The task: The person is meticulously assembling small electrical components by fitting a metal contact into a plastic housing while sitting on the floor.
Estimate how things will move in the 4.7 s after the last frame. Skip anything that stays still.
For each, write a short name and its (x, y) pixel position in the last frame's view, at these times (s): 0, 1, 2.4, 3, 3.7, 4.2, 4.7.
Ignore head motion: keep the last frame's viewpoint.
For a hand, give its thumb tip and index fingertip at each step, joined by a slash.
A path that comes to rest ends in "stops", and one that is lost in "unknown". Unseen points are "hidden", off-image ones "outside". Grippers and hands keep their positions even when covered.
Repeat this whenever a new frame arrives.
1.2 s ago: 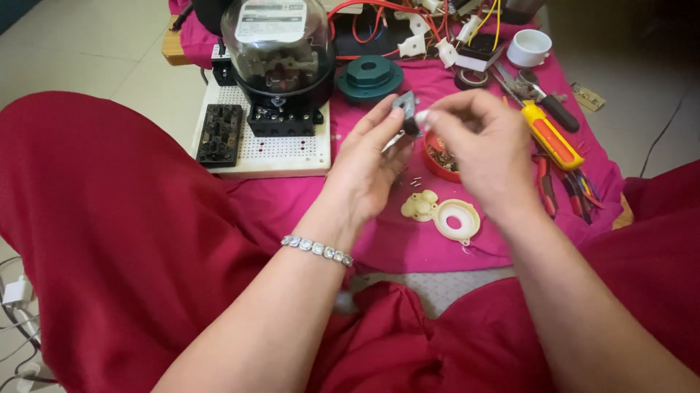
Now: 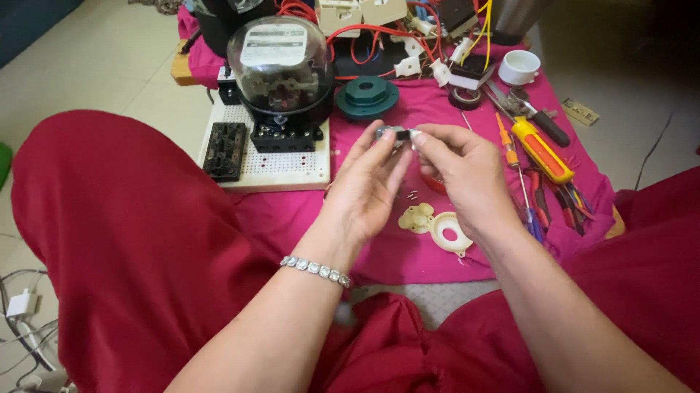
small black electrical housing with metal contacts: (395, 135) (406, 139) (415, 147) (411, 149) (420, 149) (408, 162) (408, 161)
small white piece: (416, 135) (417, 155) (429, 148) (418, 135) (432, 129) (412, 137) (420, 135)
left hand: (388, 132)/(378, 121) (408, 153)/(403, 154) (418, 163)/(411, 160) (429, 165)/(417, 164) (416, 149)/(418, 128) (403, 146)/(415, 158) (399, 146)/(413, 157)
right hand: (419, 139)/(418, 129) (414, 149)/(417, 142) (430, 141)/(431, 137) (423, 139)/(414, 132) (432, 127)/(431, 124) (417, 135)/(420, 124) (423, 130)/(426, 118)

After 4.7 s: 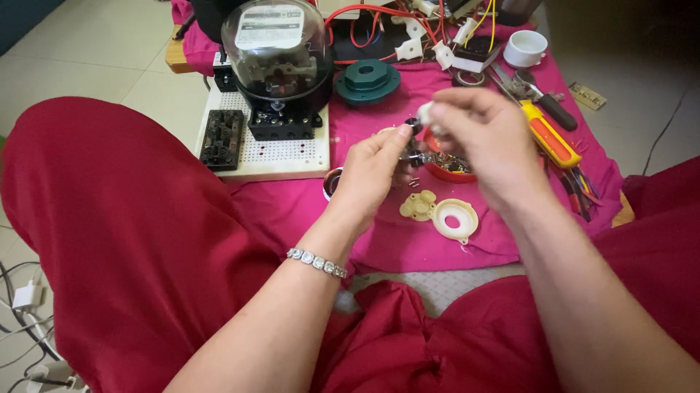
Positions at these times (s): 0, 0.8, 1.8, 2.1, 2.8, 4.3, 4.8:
small black electrical housing with metal contacts: (413, 143) (398, 142) (408, 135) (410, 137) (421, 140) (415, 148) (407, 135)
small white piece: (427, 115) (405, 130) (414, 133) (415, 136) (430, 161) (416, 152) (427, 136)
left hand: (404, 127)/(419, 139) (389, 128)/(409, 141) (400, 123)/(411, 117) (398, 125)/(413, 117) (414, 127)/(427, 111) (408, 139)/(416, 125) (399, 132)/(398, 123)
right hand: (430, 109)/(433, 97) (418, 141)/(416, 130) (414, 137)/(419, 129) (419, 142)/(420, 139) (416, 141)/(421, 137) (415, 157)/(418, 161) (423, 128)/(428, 115)

